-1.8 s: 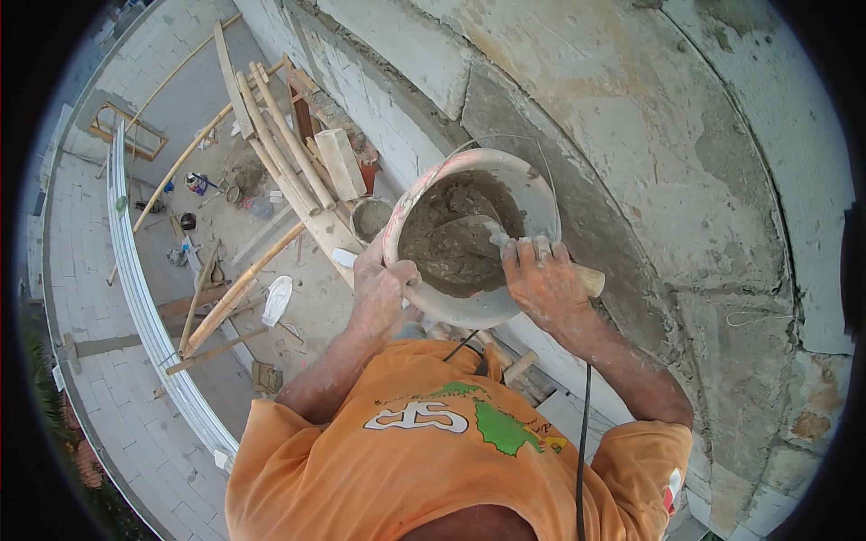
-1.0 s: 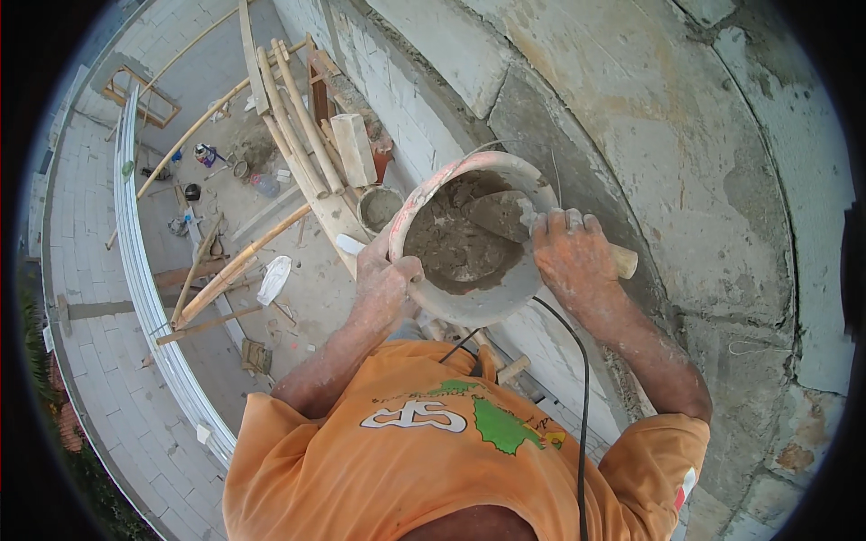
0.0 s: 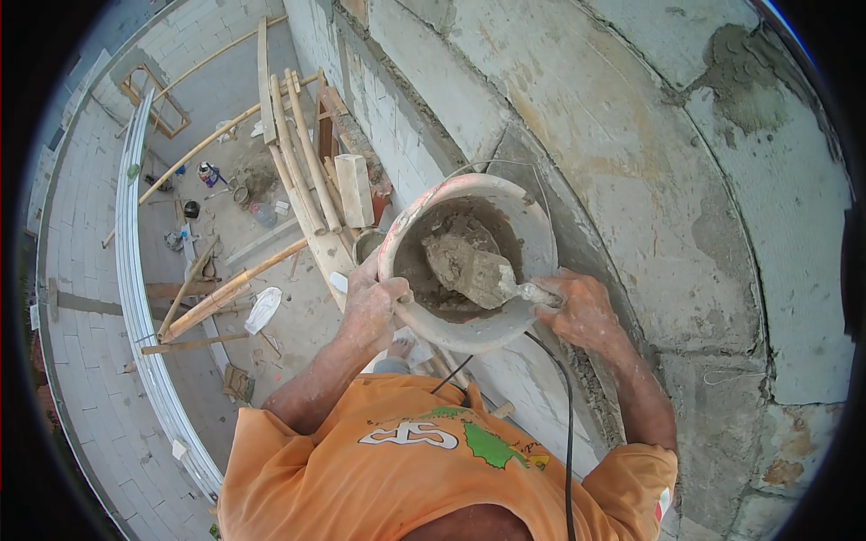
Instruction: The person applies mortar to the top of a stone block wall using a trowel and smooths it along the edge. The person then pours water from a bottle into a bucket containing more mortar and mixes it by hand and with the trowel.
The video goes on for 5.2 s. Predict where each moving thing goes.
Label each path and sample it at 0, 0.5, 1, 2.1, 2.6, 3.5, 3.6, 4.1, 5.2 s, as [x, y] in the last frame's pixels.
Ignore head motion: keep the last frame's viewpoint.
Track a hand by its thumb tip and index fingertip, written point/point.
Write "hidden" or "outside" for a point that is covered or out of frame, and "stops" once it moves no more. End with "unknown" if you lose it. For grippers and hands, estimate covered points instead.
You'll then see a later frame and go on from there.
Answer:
pale pink mortar bucket: [467, 261] [470, 264] [477, 277] [489, 288] [492, 285] [490, 285] [489, 286] [482, 286] [488, 315]
wooden-handled trowel: [498, 281] [520, 281] hidden hidden hidden hidden hidden hidden [730, 534]
left hand: [406, 294]/[412, 244] [397, 292]/[408, 245] [400, 294]/[409, 249] [416, 301]/[433, 251] [421, 300]/[437, 251] [415, 293]/[434, 255] [413, 293]/[433, 257] [423, 289]/[436, 270] [460, 309]/[465, 298]
right hand: [541, 312]/[539, 284] [567, 322]/[572, 286] unknown

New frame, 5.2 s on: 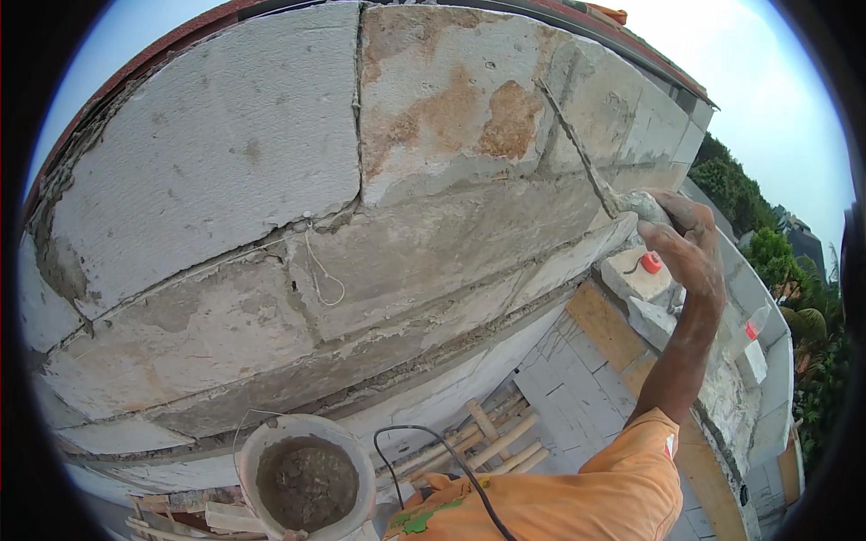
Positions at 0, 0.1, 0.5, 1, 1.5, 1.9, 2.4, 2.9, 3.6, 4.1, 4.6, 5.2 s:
pale pink mortar bucket: [306, 477] [323, 470] [365, 452] [433, 429] [538, 363] [617, 319] [677, 285] [681, 282] [670, 281] [668, 281] [672, 286] [679, 285]
wooden-handled trowel: [602, 193] [564, 252] [521, 308] [563, 296] [628, 302] [677, 305] [713, 285] [720, 297] [686, 277] [680, 287] [690, 276] [688, 301]
left hand: [295, 501]/[287, 493] [308, 502]/[301, 495] [357, 490]/[351, 487] [411, 485]/[406, 482] [514, 379]/[505, 355] [600, 314]/[595, 296] [660, 274]/[658, 261] [665, 270]/[661, 259] [658, 272]/[657, 254] [657, 271]/[656, 251] [659, 276]/[659, 260] [662, 274]/[662, 264]
right hand: [645, 231]/[639, 198] [607, 280]/[607, 238] [563, 317]/[552, 288] [597, 314]/[591, 292] [653, 324]/[653, 310] [691, 325]/[694, 311] [721, 309]/[726, 299] [726, 320]/[733, 312] [693, 290]/[693, 286] [690, 298]/[689, 300] [700, 289]/[700, 292] [704, 307]/[702, 306]

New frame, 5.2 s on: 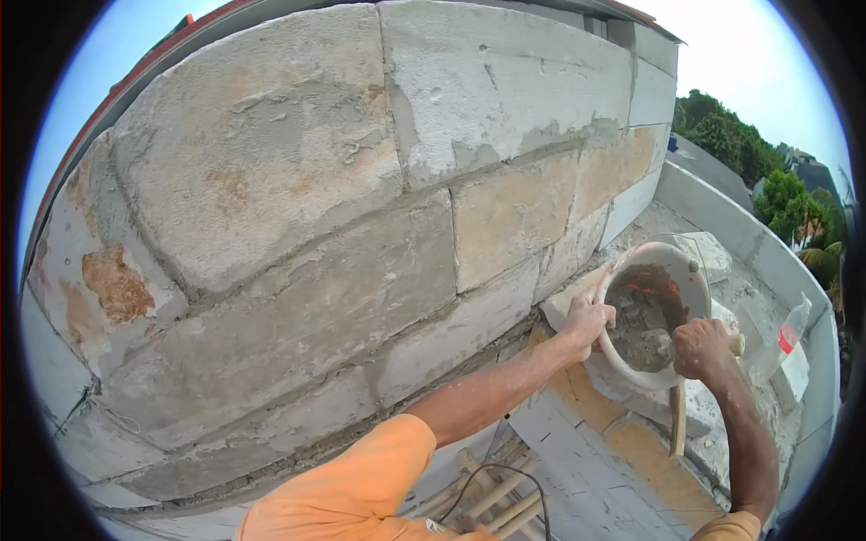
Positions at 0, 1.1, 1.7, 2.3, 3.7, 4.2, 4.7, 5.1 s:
pale pink mortar bucket: [652, 315] [638, 298] [644, 301] [642, 303] [630, 303] stops
wooden-handled trowel: [666, 345] [664, 315] [676, 286] [683, 319] [674, 290] [679, 294] [652, 282] [664, 271]
left hand: [610, 318]/[613, 297] [605, 285]/[600, 279] [619, 289]/[608, 281] [627, 280]/[608, 267] [51, 202]/[61, 179] unknown
right hand: [693, 349]/[691, 348] [683, 317]/[681, 311] [681, 300]/[677, 298] [690, 320]/[691, 307] [704, 303]/[708, 298] [702, 295]/[705, 286] [674, 297]/[672, 293] [693, 277]/[695, 268]

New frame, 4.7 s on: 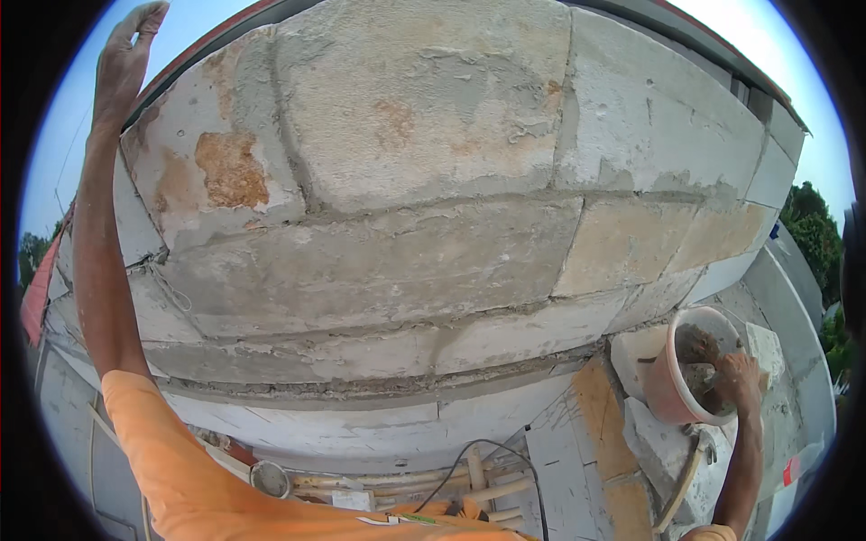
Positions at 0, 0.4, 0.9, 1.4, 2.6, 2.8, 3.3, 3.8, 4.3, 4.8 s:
wooden-handled trowel: [713, 356] [727, 350] [581, 18] outside outside [499, 66] [488, 157] [478, 125] outside outside
thin string guide line: hidden [112, 73] outside outside [192, 18] [189, 18] [194, 26] [188, 46] [189, 29] [195, 33]
right hand: [726, 378]/[726, 374] [748, 368]/[753, 360] [672, 64]/[670, 34] outside [646, 70]/[654, 51] [549, 127]/[579, 92] [513, 239]/[535, 191] [498, 203]/[520, 151] outside [661, 49]/[642, 29]

